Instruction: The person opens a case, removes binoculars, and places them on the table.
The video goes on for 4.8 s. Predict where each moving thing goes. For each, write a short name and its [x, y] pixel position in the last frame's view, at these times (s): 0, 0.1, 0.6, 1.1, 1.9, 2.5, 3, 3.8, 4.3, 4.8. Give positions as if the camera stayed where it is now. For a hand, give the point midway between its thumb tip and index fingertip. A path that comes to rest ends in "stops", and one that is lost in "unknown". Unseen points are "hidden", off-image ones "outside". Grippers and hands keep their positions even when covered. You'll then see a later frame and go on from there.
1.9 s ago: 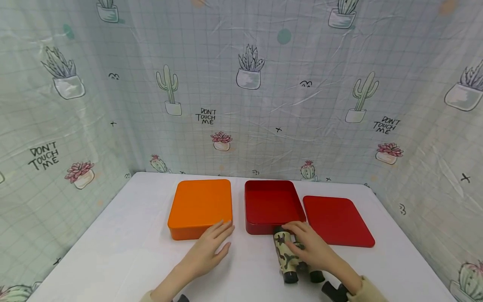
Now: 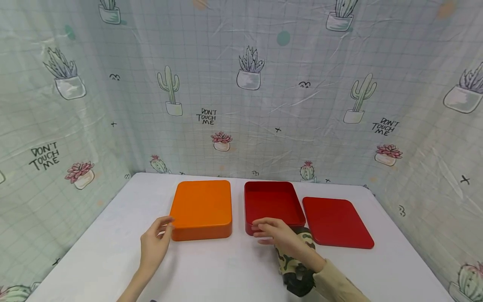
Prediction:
left hand: [170, 223] [167, 223] [158, 222] [159, 223] [159, 224] [160, 224] [162, 224] [164, 223] [164, 223] [160, 221]
right hand: [254, 225] [252, 224] [248, 219] [244, 220] [237, 219] [232, 220] [229, 220] stops

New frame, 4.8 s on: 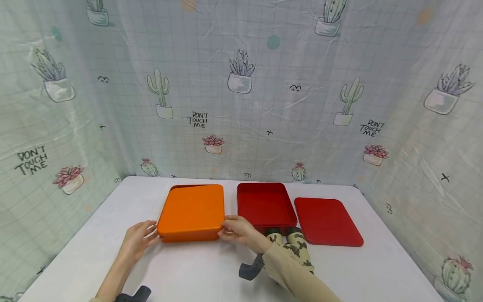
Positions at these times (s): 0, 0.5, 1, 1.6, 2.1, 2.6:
left hand: [152, 224] [152, 226] [154, 231] [156, 234] [156, 233] [152, 233]
right hand: [221, 222] [221, 224] [219, 228] [221, 230] stops

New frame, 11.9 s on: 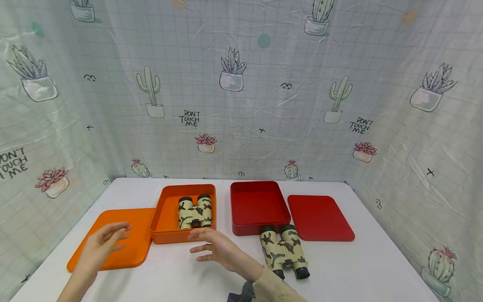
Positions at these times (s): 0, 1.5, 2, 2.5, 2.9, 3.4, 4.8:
left hand: [126, 226] [168, 224] [173, 229] [176, 232] stops
right hand: [192, 235] [198, 218] [196, 218] [196, 215] [193, 215] stops

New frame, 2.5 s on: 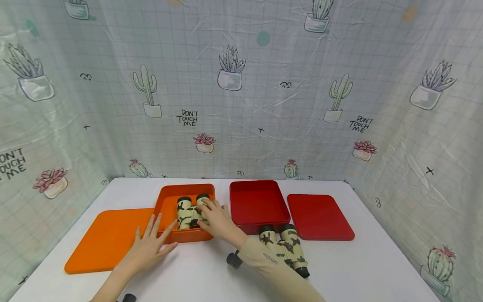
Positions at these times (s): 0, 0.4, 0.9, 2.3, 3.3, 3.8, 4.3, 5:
camouflage binoculars: [193, 213] [193, 213] [193, 213] [194, 213] [197, 210] [196, 209] [195, 206] [198, 204]
right hand: [195, 215] [192, 215] [189, 216] [189, 217] [189, 214] [189, 213] [187, 208] [191, 207]

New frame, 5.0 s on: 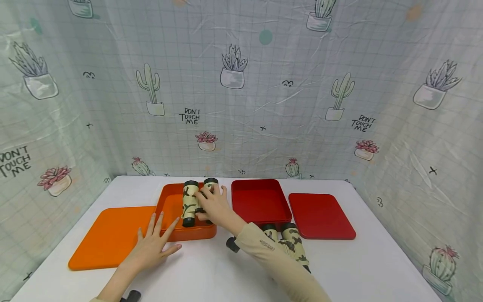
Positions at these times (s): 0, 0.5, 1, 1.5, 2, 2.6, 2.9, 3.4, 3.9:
camouflage binoculars: [200, 201] [204, 202] [206, 209] [212, 220] [217, 230] [223, 239] [225, 243] [229, 249] [229, 255]
right hand: [193, 204] [197, 204] [199, 212] [206, 222] [211, 233] [217, 242] [220, 246] [223, 253] [222, 258]

